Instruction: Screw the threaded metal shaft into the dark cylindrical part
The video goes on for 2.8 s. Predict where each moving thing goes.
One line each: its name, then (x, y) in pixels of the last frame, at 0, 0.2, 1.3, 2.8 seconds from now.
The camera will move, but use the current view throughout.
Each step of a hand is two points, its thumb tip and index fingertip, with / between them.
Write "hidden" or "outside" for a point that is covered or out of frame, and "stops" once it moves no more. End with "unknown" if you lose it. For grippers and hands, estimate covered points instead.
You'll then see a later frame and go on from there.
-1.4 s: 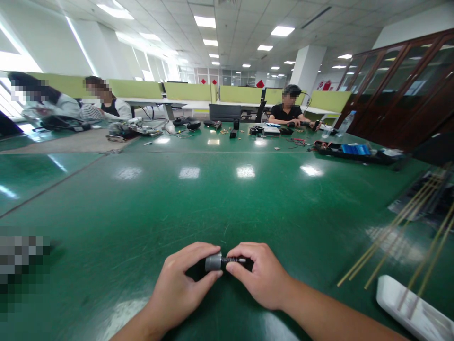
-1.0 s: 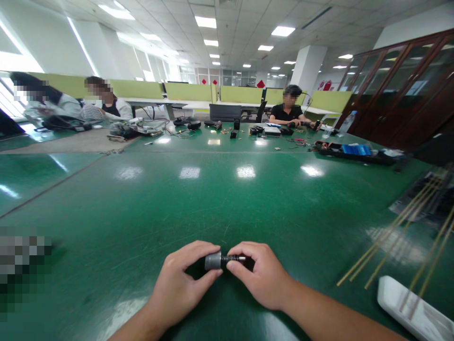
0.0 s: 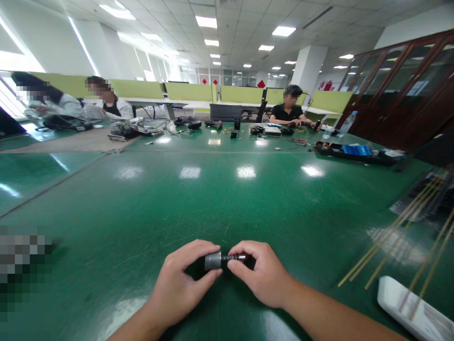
right hand: (232, 263)/(229, 262) (232, 263)/(229, 262) (234, 258)/(233, 258) (237, 253)/(237, 257)

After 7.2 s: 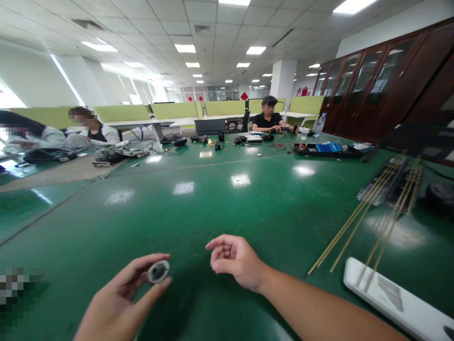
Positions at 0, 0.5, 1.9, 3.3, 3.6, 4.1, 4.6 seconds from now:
dark cylindrical part with threaded metal shaft: (158, 272) (199, 258) (202, 267) (201, 266) (199, 266) stops
left hand: (178, 275)/(175, 252) (197, 269)/(199, 250) (197, 276)/(198, 260) (195, 276)/(196, 258) (195, 275)/(195, 258) (194, 273)/(193, 256) (193, 273)/(193, 255)
right hand: (210, 271)/(207, 251) (215, 273)/(208, 254) (208, 271)/(205, 267) stops

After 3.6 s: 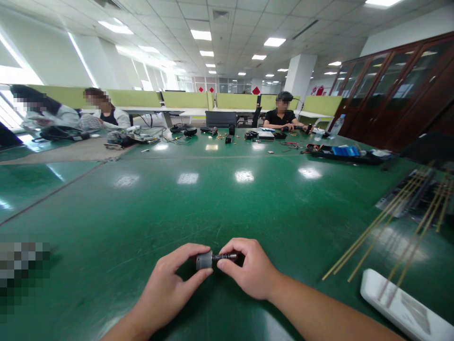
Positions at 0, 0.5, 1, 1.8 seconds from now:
right hand: (222, 263)/(220, 261) (221, 261)/(219, 260) (221, 260)/(220, 260) (225, 254)/(225, 256)

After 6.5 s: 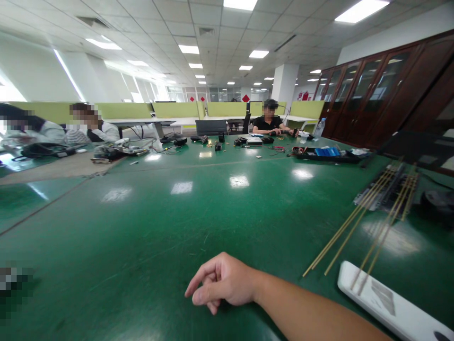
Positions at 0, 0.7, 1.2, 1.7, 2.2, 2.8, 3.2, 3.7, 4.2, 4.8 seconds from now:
dark cylindrical part with threaded metal shaft: hidden hidden (183, 263) (190, 271) (192, 274) (193, 276) (192, 276) (189, 275) (185, 272) (182, 270)
right hand: (193, 307)/(187, 297) (194, 306)/(187, 297) (207, 276)/(205, 263) (203, 279)/(199, 256) (201, 279)/(197, 269) (197, 280)/(195, 277) (197, 280)/(197, 279) (199, 277)/(197, 277) (200, 272)/(198, 272) (201, 269)/(200, 269)

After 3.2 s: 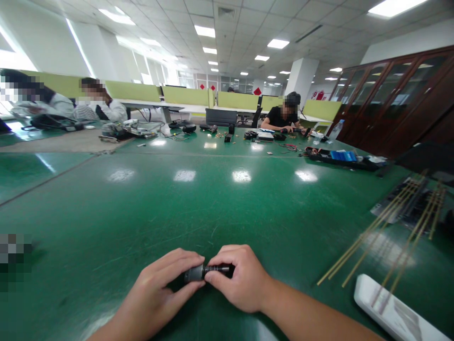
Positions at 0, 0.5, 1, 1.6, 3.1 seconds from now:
dark cylindrical part with threaded metal shaft: (202, 272) (200, 270) (195, 266) (193, 264) (189, 259)
left hand: (196, 280)/(203, 262) (194, 279)/(200, 261) (190, 275)/(196, 257) (189, 273)/(193, 254) (185, 270)/(188, 250)
right hand: (208, 277)/(207, 275) (210, 274)/(207, 273) (212, 269)/(209, 267) (212, 266)/(211, 265) (216, 261)/(216, 262)

